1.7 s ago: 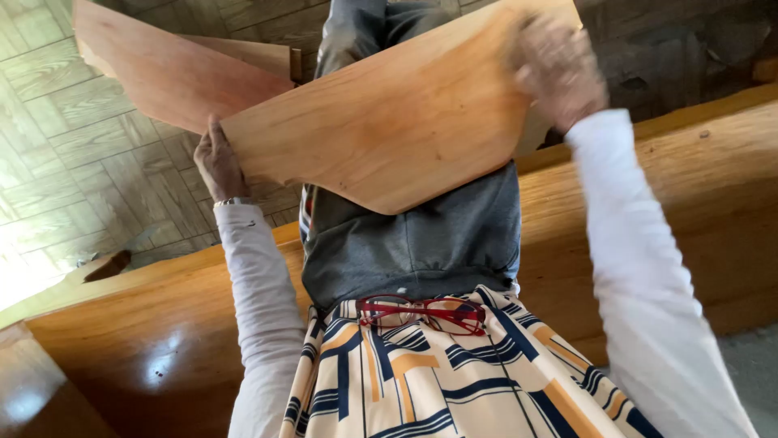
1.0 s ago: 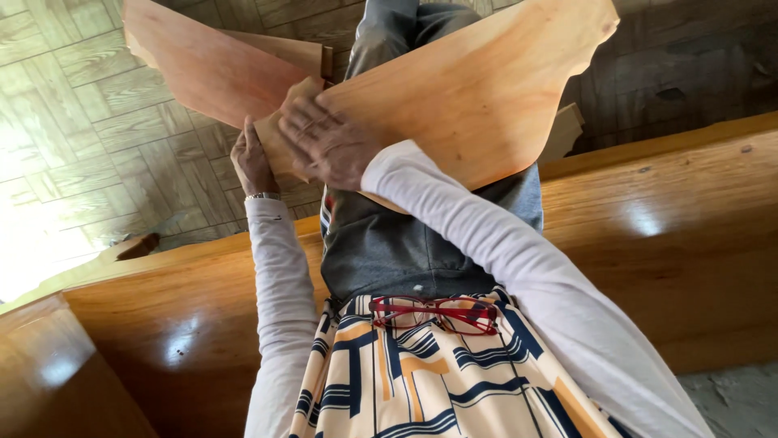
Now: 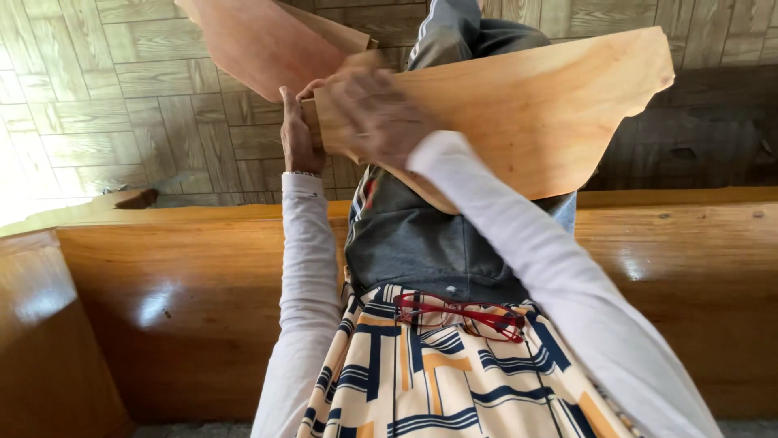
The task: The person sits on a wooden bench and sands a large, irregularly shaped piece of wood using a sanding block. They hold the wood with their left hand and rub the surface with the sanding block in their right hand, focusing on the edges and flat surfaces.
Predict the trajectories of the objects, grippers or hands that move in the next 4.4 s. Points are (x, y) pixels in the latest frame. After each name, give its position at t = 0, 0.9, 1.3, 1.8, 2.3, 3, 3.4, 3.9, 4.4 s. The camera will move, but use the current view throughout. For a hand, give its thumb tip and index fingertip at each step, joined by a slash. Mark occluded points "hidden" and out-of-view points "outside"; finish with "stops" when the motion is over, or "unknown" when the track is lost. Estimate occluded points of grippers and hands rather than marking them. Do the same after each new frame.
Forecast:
light tan shaped wooden board: (492, 116) (487, 113) (488, 116) (469, 120) (479, 119) (482, 115) (483, 115) (485, 109) (463, 113)
small brown sanding block: (356, 75) (413, 63) (387, 73) (564, 51) (343, 117) (408, 112) (362, 123) (402, 133) (485, 127)
left hand: (283, 86)/(310, 99) (258, 84)/(320, 70) (296, 81)/(326, 76) (285, 81)/(321, 80) (266, 92)/(318, 78) (284, 83)/(317, 75) (296, 94)/(298, 78) (277, 87)/(318, 77) (307, 83)/(321, 83)
right hand: (345, 132)/(330, 89) (395, 109)/(384, 74) (384, 120)/(373, 85) (547, 74)/(556, 50) (351, 158)/(332, 127) (398, 156)/(384, 118) (363, 173)/(342, 139) (401, 179)/(379, 146) (492, 171)/(475, 136)

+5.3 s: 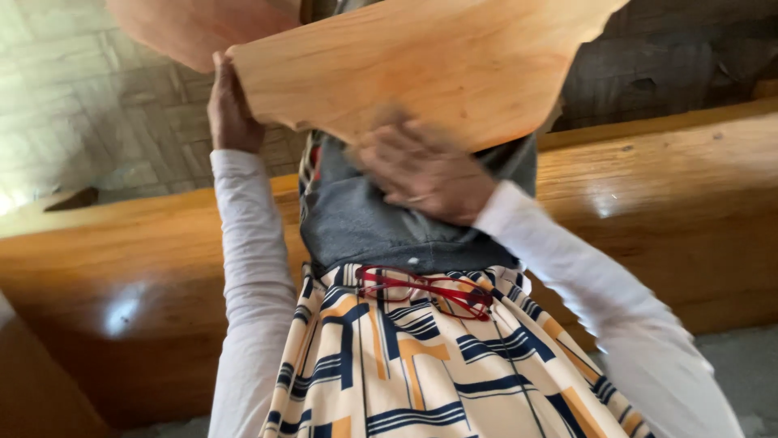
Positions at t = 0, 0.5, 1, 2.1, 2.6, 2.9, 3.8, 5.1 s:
light tan shaped wooden board: (413, 71) (422, 82) (433, 82) (429, 68) (428, 67) (425, 63) (428, 71) (446, 51)
small brown sanding block: (384, 131) (455, 114) (446, 121) (547, 56) (480, 82) (503, 71) outside (424, 89)
left hand: (252, 72)/(223, 53) (224, 54)/(244, 49) (247, 72)/(252, 66) (214, 43)/(245, 36) (218, 47)/(247, 39) (223, 46)/(241, 37) (257, 110)/(226, 50) (347, 26)/outside
right hand: (390, 198)/(366, 157) (449, 180)/(433, 135) (454, 186)/(427, 145) (523, 119)/(528, 64) (472, 156)/(462, 107) (484, 134)/(478, 86) outside (411, 145)/(400, 105)

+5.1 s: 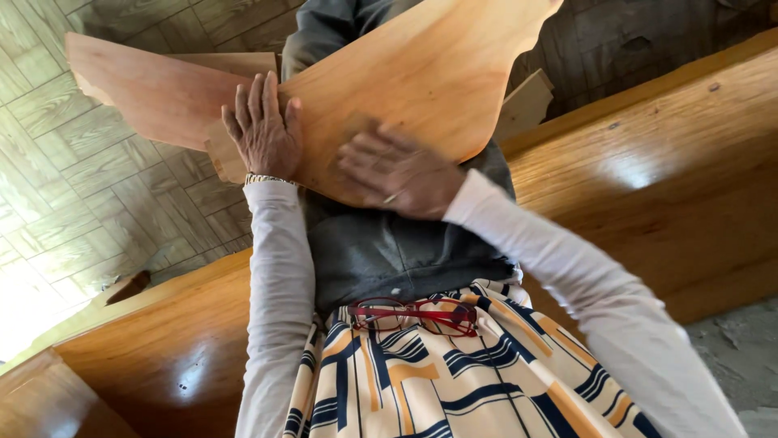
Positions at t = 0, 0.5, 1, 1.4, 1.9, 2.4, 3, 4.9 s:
light tan shaped wooden board: (389, 95) (378, 108) (386, 102) (379, 102) (377, 107) (379, 112) stops
small brown sanding block: (361, 141) (504, 36) (526, 7) (468, 72) (476, 59) (502, 8) outside outside
right hand: (363, 191)/(343, 160) (481, 85)/(491, 29) (513, 35)/outside (459, 112)/(457, 65) (454, 100)/(460, 57) (479, 42)/outside (500, 29)/outside (485, 16)/outside

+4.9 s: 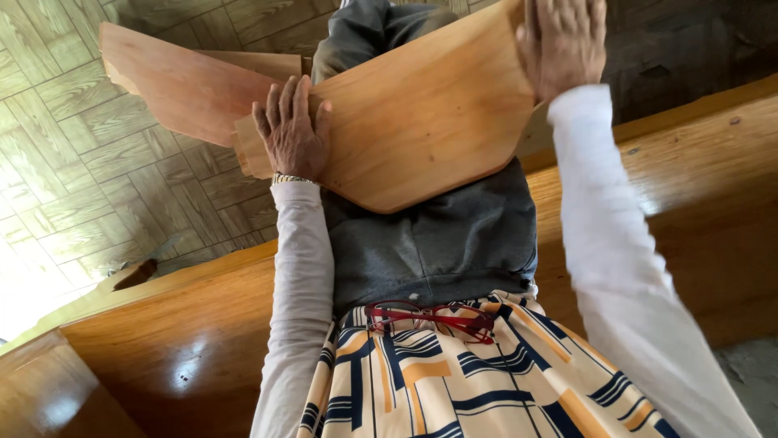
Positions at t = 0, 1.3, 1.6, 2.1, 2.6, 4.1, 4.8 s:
small brown sanding block: (541, 12) hidden (467, 59) (498, 21) (239, 147) (508, 95) (303, 107)
left hand: (327, 106)/(304, 78) (327, 107)/(303, 81) (331, 107)/(305, 80) (319, 115)/(289, 88) (212, 191)/(215, 176) (339, 127)/(304, 100) (225, 192)/(213, 184)

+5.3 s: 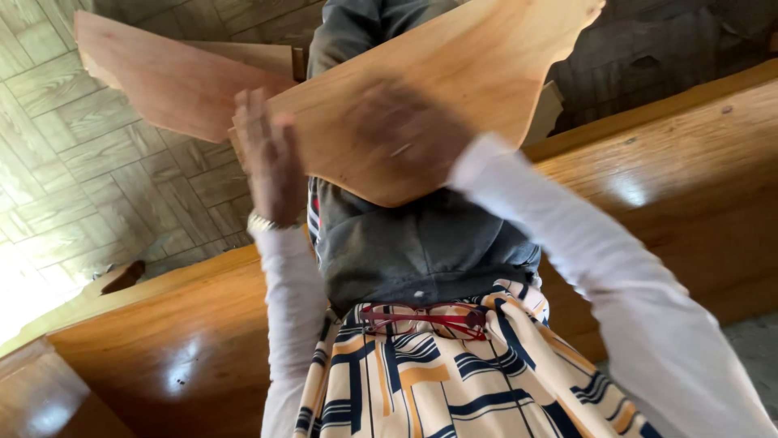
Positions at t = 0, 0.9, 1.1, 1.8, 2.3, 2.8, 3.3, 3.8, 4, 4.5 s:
light tan shaped wooden board: (419, 100) (414, 112) (412, 104) (413, 111) (405, 102) (402, 106) stops
small brown sanding block: (374, 97) (234, 141) (250, 117) (412, 26) (298, 145) (553, 7) (554, 10) (555, 13) (542, 14) (442, 111)
left hand: (284, 119)/(256, 90) (205, 188)/(177, 165) (212, 152)/(179, 133) (268, 130)/(224, 125) (234, 125)/(201, 101) (327, 103)/(280, 78) (244, 128)/(219, 95) (317, 112)/(275, 86) (316, 110)/(273, 83) (283, 98)/(246, 75)
right hand: (385, 143)/(369, 112) (249, 191)/(221, 155) (260, 163)/(248, 139) (400, 82)/(392, 42) (308, 189)/(279, 172) (521, 3)/(536, 2) (287, 182)/(274, 161) (541, 35)/(548, 1) (516, 52)/(531, 6) (440, 161)/(424, 131)

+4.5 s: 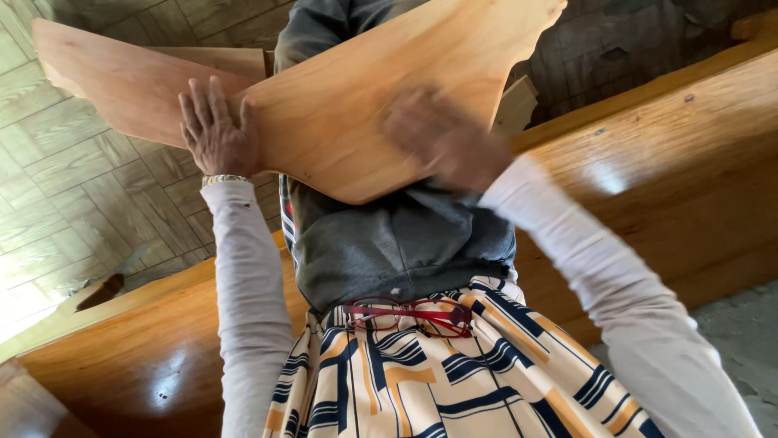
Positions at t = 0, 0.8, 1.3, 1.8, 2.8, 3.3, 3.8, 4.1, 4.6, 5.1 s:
light tan shaped wooden board: (371, 106) (371, 108) (375, 112) (388, 105) (390, 99) (375, 113) (381, 97) (375, 106) stops
small brown sanding block: (410, 107) (394, 150) (437, 37) (264, 131) (230, 134) (518, 18) (347, 121) (499, 9) (414, 71) (427, 46)
left hand: (251, 99)/(213, 77) (247, 104)/(213, 84) (206, 101)/(176, 87) (170, 115)/(195, 107) (170, 119)/(189, 99) (235, 113)/(206, 97) (220, 114)/(205, 97) (226, 111)/(196, 94) (222, 109)/(179, 93) (239, 107)/(184, 83)
right hand: (411, 156)/(392, 127) (401, 203)/(378, 170) (418, 64)/(415, 25) (299, 161)/(275, 134) (243, 175)/(215, 148) (492, 23)/outside (350, 144)/(337, 128) (472, 35)/outside (405, 115)/(397, 79) (475, 67)/(446, 51)

